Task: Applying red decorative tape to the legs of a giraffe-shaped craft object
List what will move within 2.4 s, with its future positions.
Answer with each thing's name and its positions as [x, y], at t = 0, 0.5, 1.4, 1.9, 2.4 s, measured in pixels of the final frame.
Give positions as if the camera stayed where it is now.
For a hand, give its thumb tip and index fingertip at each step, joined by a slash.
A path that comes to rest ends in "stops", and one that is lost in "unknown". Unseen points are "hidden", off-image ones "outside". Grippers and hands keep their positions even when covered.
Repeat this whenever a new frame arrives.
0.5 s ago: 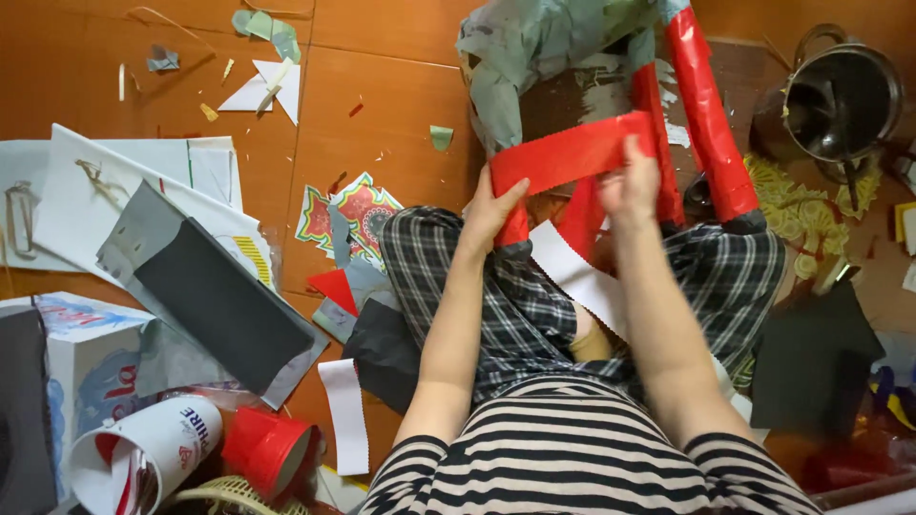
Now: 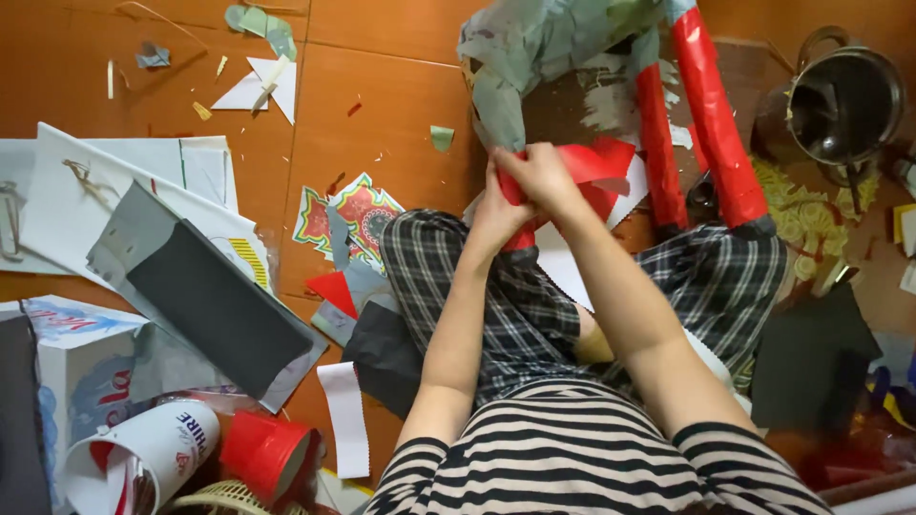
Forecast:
grey paper giraffe figure with red legs: [551, 36] [551, 34] [545, 28] [552, 21] [575, 6]
red tape strip with white backing: [575, 166] [439, 99] [554, 137] [478, 143] [500, 91]
left hand: [553, 200]/[498, 148] [487, 109]/[450, 77] [542, 156]/[494, 134] [531, 142]/[472, 107] [501, 84]/[497, 38]
right hand: [492, 157]/[517, 171] [507, 162]/[527, 124] [603, 135]/[593, 160] [515, 98]/[500, 121] [529, 99]/[510, 139]

